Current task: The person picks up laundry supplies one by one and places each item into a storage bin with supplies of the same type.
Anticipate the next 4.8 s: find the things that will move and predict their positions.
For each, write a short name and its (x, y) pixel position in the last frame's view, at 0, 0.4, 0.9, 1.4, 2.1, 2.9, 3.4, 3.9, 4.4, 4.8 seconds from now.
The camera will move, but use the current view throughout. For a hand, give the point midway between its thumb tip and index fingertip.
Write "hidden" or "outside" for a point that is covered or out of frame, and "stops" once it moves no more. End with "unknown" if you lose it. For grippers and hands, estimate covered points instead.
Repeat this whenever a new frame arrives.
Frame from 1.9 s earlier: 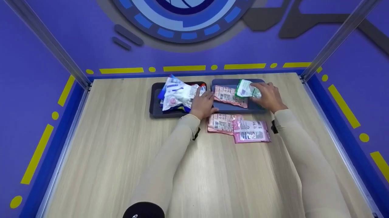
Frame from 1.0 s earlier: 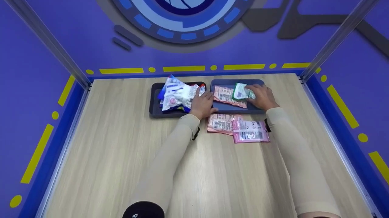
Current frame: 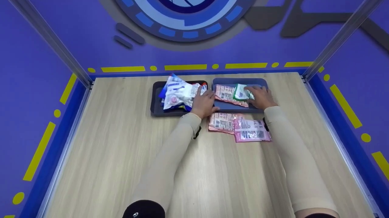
right hand: (248, 97) (247, 98) (246, 98) (248, 97) (250, 98) (248, 108) (246, 113) (246, 120) (245, 126) (245, 130)

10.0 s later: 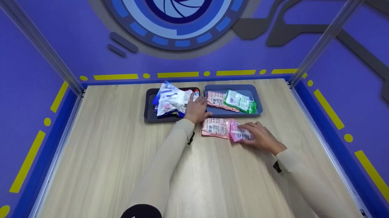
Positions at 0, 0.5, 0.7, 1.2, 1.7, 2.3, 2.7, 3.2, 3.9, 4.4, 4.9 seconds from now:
bright pink packet: (246, 132) (247, 132) (247, 132) (248, 131) (249, 129) (250, 124) (250, 122) (249, 117) (244, 108) (240, 104) (237, 101)
right hand: (240, 136) (241, 136) (241, 136) (242, 135) (243, 133) (245, 129) (245, 126) (244, 121) (239, 113) (235, 108) (232, 105)

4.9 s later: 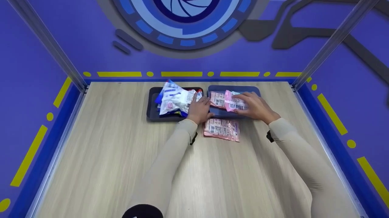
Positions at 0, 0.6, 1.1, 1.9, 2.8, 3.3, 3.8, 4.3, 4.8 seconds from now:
bright pink packet: (241, 102) (238, 101) (236, 100) (232, 100) (229, 101) (228, 103) (227, 104) stops
right hand: (235, 106) (232, 105) (230, 102) (227, 103) (225, 104) stops

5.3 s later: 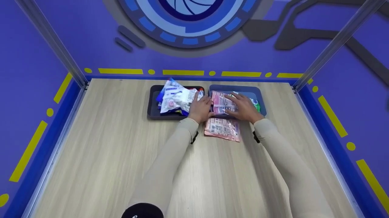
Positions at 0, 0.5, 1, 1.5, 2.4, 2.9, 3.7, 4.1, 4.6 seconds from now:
right hand: (227, 106) (227, 110) (226, 114) (224, 119) (221, 127) (221, 129) (219, 131) (219, 133) (218, 134)

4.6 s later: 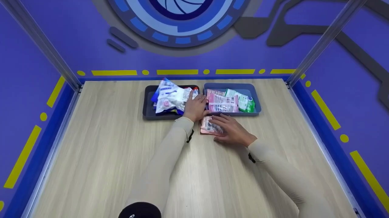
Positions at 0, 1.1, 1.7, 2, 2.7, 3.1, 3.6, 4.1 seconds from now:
salmon pink packet: (218, 126) (218, 127) (219, 128) (220, 128) (220, 129) (221, 130) (223, 132) (224, 133)
right hand: (214, 132) (213, 132) (215, 134) (215, 134) (216, 135) (218, 136) (219, 137) (221, 138)

